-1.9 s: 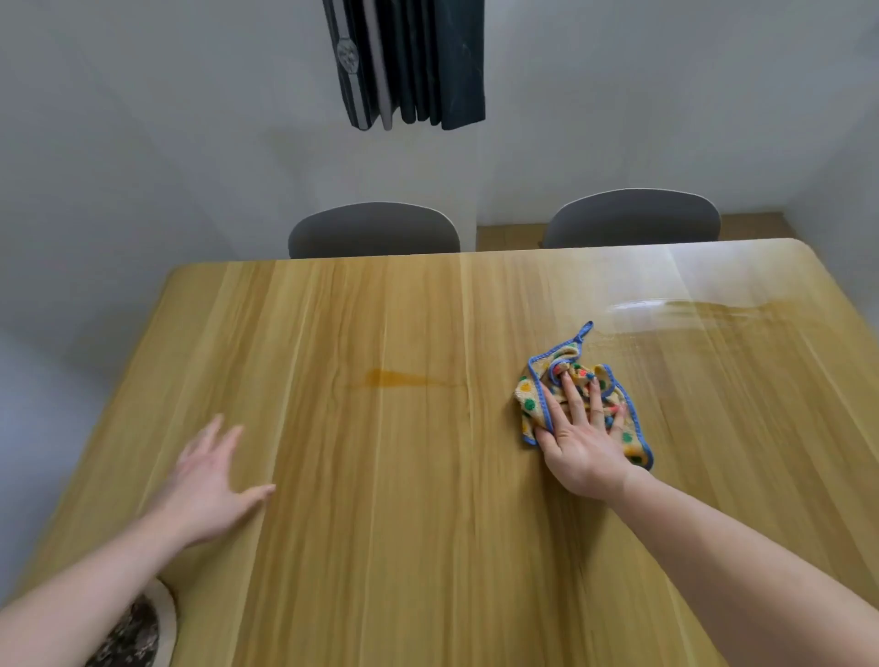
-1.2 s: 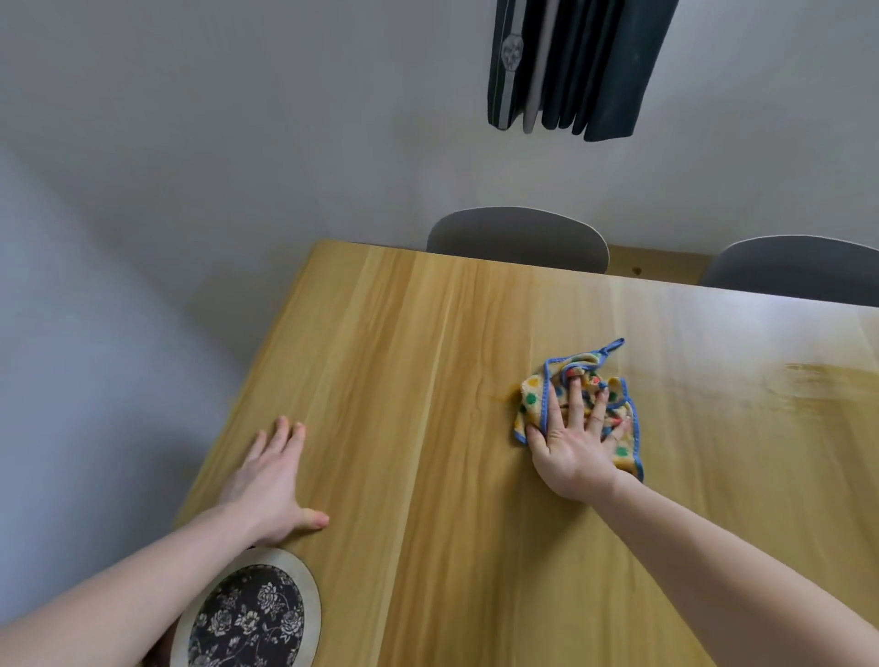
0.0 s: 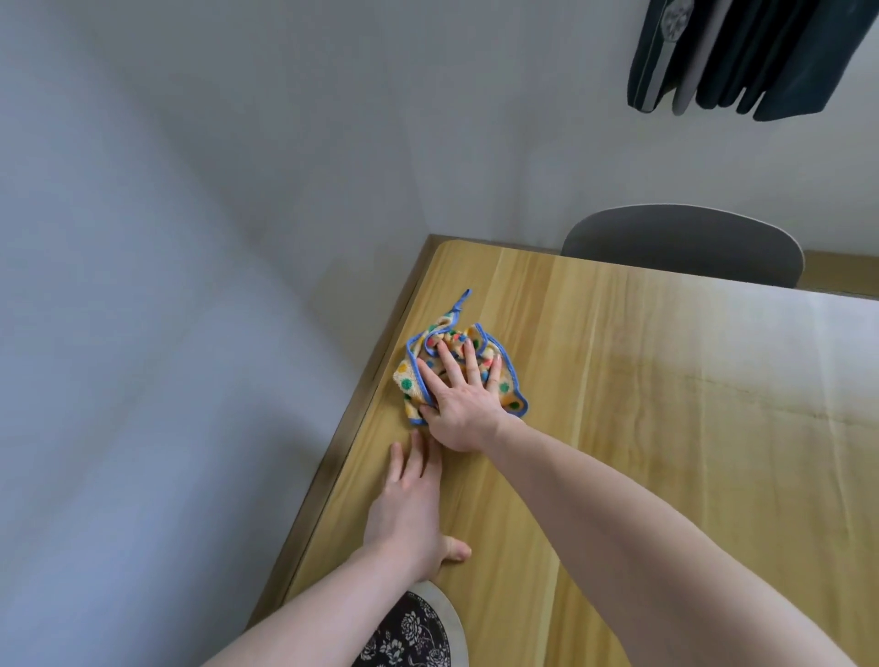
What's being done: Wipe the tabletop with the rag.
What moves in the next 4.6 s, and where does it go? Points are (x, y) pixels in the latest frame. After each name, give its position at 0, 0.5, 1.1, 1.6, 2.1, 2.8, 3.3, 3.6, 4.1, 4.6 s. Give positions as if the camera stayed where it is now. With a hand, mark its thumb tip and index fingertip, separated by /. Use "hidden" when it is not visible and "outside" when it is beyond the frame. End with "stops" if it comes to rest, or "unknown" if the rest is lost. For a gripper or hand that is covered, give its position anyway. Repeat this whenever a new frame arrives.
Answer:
yellow polka-dot rag with blue trim: (456, 366) (573, 368) (497, 355) (479, 369) (481, 361) (481, 342) (674, 379) (836, 414) outside outside
left hand: (478, 540)/(434, 423) (477, 542)/(433, 422) (472, 542)/(430, 425) (479, 552)/(432, 424) (512, 408)/(491, 356) (524, 377)/(508, 345) (737, 435)/(711, 388) outside/(878, 427) outside outside
right hand: (423, 404)/(420, 356) (549, 400)/(547, 352) (462, 390)/(453, 346) (579, 465)/(593, 380) (600, 483)/(643, 404) (636, 479)/(654, 412) outside outside outside outside

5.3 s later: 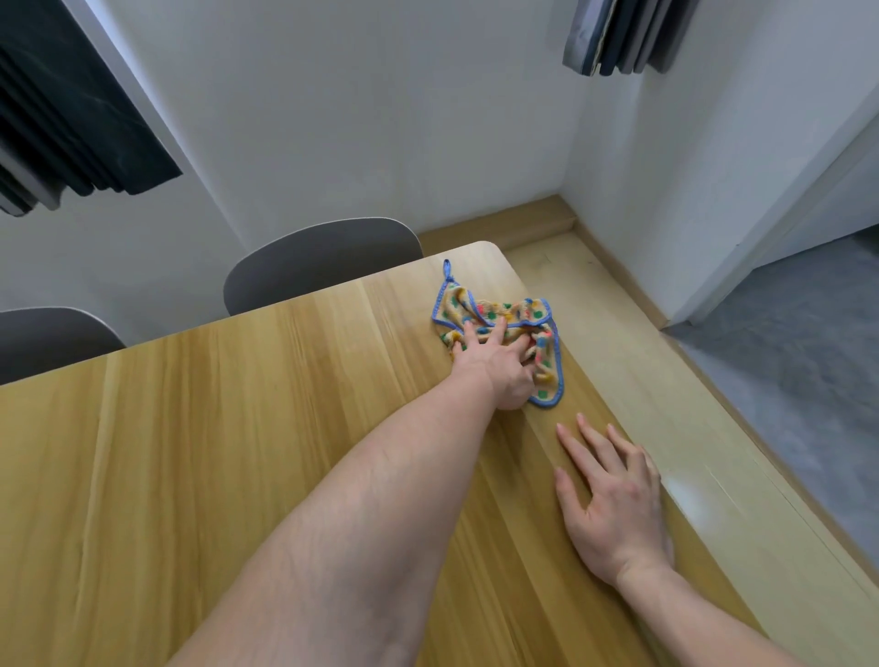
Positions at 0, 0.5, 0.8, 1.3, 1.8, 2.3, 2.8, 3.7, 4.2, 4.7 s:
yellow polka-dot rag with blue trim: (501, 334) (398, 322) (436, 306) (484, 295) (374, 328) (288, 381) (279, 378) outside outside outside
left hand: (533, 364)/(525, 335) (417, 346)/(400, 311) (476, 336)/(469, 302) (521, 326)/(510, 292) (393, 352)/(377, 316) (250, 407)/(261, 372) outside outside outside outside
right hand: (560, 472)/(561, 430) (561, 470)/(563, 427) (559, 470)/(562, 426) (559, 471)/(561, 428) (553, 472)/(559, 425) (457, 455)/(469, 399) (232, 429)/(254, 375) outside outside outside

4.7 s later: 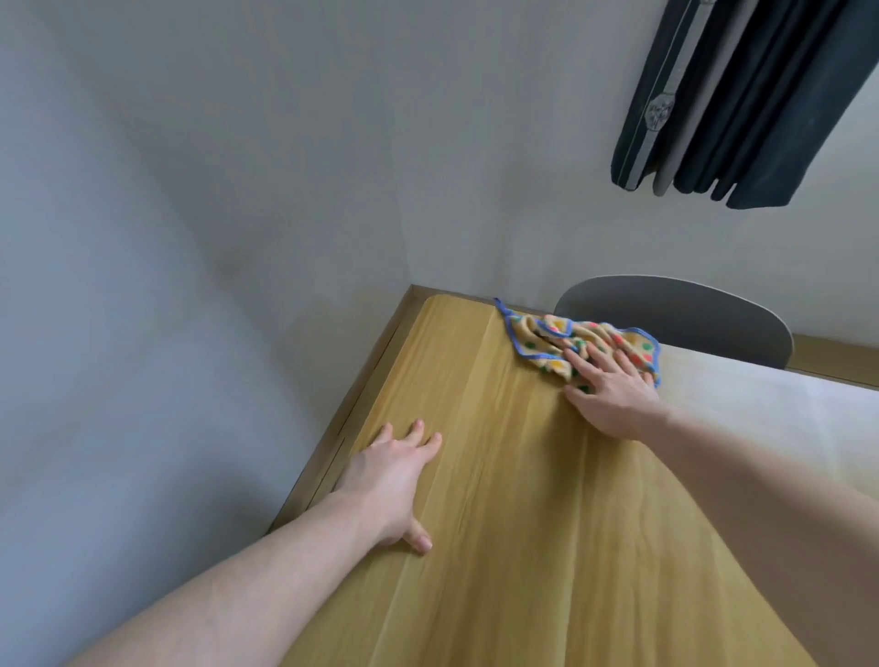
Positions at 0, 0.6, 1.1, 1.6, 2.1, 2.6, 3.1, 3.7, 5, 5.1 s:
yellow polka-dot rag with blue trim: (580, 347) (584, 357) (759, 406) outside outside outside outside outside (494, 430) (494, 432)
left hand: (437, 545)/(442, 421) (437, 549)/(441, 423) (509, 501)/(515, 447) outside/(855, 497) outside outside outside (551, 569)/(497, 463) (483, 594)/(410, 469) (484, 596)/(410, 468)
right hand: (566, 384)/(566, 346) (530, 395)/(535, 357) (720, 447)/(718, 401) outside outside outside outside (841, 582)/outside (468, 474)/(459, 412) (476, 474)/(466, 417)

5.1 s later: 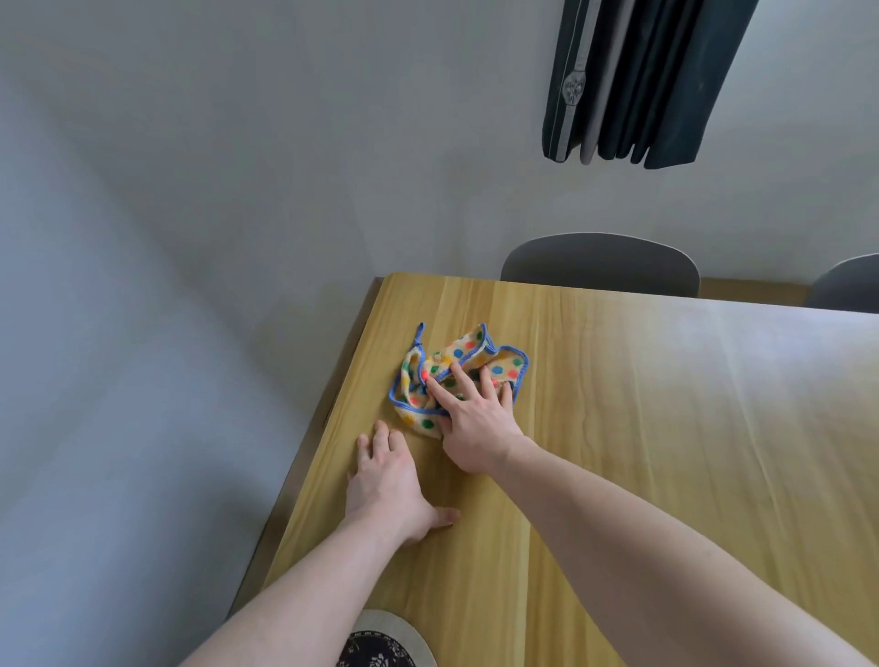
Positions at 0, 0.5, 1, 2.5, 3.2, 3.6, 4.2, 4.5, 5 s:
yellow polka-dot rag with blue trim: (455, 378) (639, 413) (608, 434) outside outside outside (763, 611) (619, 554) (511, 547)
left hand: (460, 509)/(385, 418) (463, 509)/(388, 418) (465, 513)/(389, 421) outside outside/(871, 572) outside/(818, 604) outside/(337, 610) outside/(335, 616) outside/(336, 625)
right hand: (443, 416)/(429, 369) (620, 445)/(619, 393) (567, 475)/(565, 418) outside outside outside (655, 647)/(703, 568) (531, 613)/(569, 527) (459, 636)/(466, 543)

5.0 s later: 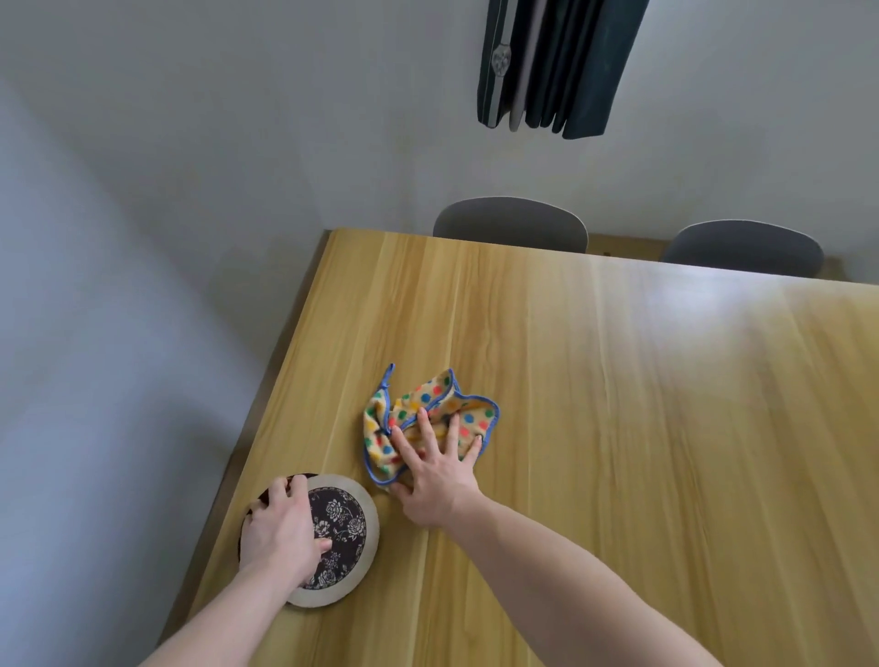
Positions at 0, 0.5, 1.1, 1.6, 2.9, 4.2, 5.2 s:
yellow polka-dot rag with blue trim: (427, 426) (482, 479) (600, 528) (742, 587) outside outside outside
left hand: (336, 534)/(303, 482) (335, 535)/(303, 486) (335, 538)/(301, 483) (480, 572)/(495, 499) outside/(657, 654) outside outside
right hand: (389, 482)/(396, 426) (453, 536)/(458, 470) (558, 583)/(576, 511) (683, 638)/(700, 559) outside outside outside

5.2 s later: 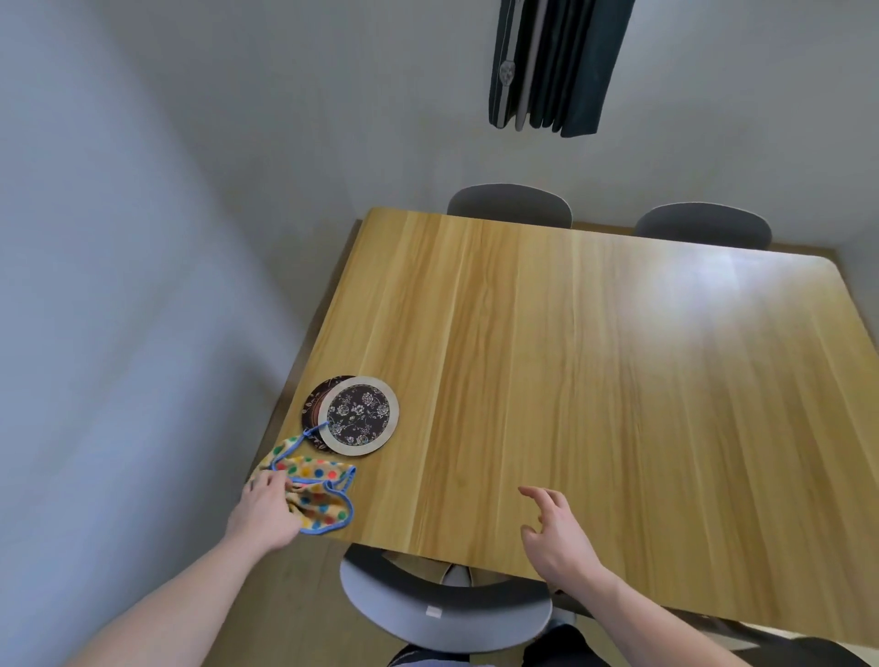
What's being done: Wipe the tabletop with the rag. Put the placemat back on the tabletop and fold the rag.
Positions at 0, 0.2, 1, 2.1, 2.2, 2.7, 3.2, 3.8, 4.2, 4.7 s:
yellow polka-dot rag with blue trim: (308, 487) (300, 485) (405, 501) stops
round floral placemat with beige rim: (358, 415) (358, 415) (358, 415) (487, 390) (506, 402) (575, 425) (592, 389) stops
round brown placemat with dark patterned rim: (315, 410) (315, 410) (315, 410) (315, 410) (315, 410) (315, 410) (315, 410) (343, 413) (343, 413) (452, 370)
left hand: (293, 519)/(286, 484) (323, 525)/(308, 482) (358, 442)/(358, 427) (459, 378)/(453, 361) (478, 392)/(477, 372) (460, 419)/(461, 403) (376, 427)/(376, 415) (342, 445)/(333, 433) (333, 423)/(325, 423) (436, 373)/(448, 369)
right hand: (529, 525)/(523, 487) (537, 537)/(531, 498) (539, 509)/(537, 471) (519, 444)/(543, 434) (530, 442)/(546, 440) (603, 456)/(611, 440) (617, 430)/(620, 428) (537, 477)/(546, 449) (525, 485)/(535, 456) (529, 461)/(544, 442)

